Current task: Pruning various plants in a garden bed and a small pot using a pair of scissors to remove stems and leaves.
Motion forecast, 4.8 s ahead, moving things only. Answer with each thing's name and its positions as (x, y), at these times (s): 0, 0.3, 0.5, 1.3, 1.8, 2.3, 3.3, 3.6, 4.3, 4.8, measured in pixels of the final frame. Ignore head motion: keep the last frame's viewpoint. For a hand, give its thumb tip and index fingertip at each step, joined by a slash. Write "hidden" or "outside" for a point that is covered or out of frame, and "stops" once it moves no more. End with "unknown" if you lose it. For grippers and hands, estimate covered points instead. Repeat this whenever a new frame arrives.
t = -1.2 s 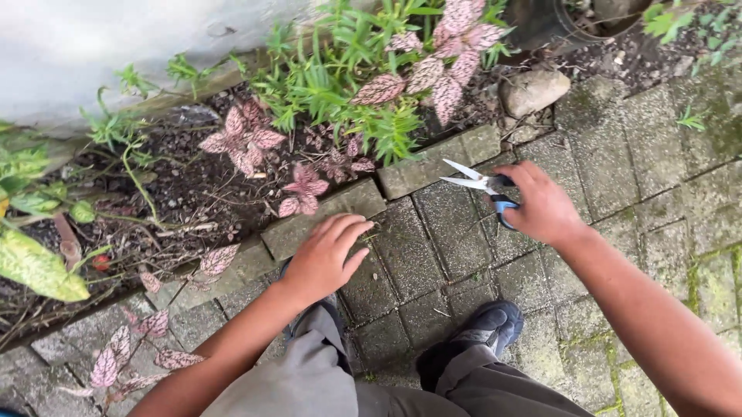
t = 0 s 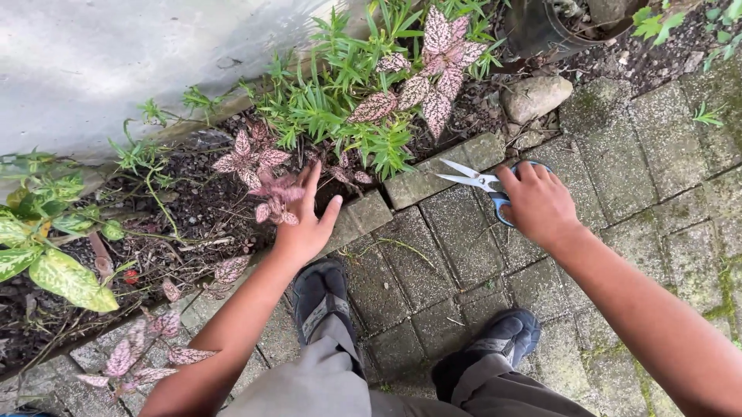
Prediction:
blue-handled scissors: (487, 183) (480, 180) (469, 186) (463, 193) (459, 193) (472, 195) (469, 195) (470, 192) (470, 194) (464, 193)
short pale twig: hidden (343, 183) (343, 183) hidden hidden hidden (333, 230) hidden hidden hidden
left hand: (339, 196)/(317, 155) (301, 183)/(280, 163) (280, 175)/(256, 164) (338, 188)/(334, 168) (335, 189)/(333, 189) (321, 207)/(319, 215) (325, 246)/(336, 253) (358, 268)/(368, 271) (330, 192)/(324, 169) (321, 178)/(326, 186)
right hand: (507, 211)/(503, 174) (498, 209)/(495, 172) (488, 215)/(480, 177) (482, 217)/(472, 183) (478, 218)/(468, 185) (491, 222)/(480, 188) (487, 220)/(479, 181) stops

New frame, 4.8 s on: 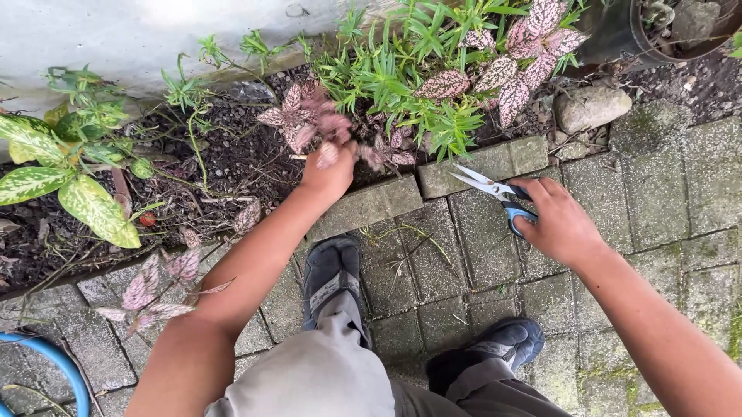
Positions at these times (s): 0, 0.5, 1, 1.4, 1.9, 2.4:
blue-handled scissors: (502, 192) (505, 190) (505, 195) (502, 190) (505, 176) (513, 174)
dry brown twig: (351, 156) (405, 245) (407, 266) stops
left hand: (357, 151)/(359, 160) (383, 252)/(387, 251) (366, 169)/(356, 166) (364, 173)/(360, 166) (359, 167)/(356, 140) (358, 162)/(358, 154)
right hand: (521, 225)/(514, 183) (525, 222)/(518, 181) (526, 226)/(519, 186) (522, 222)/(516, 183) (518, 210)/(521, 171) (521, 209)/(530, 174)

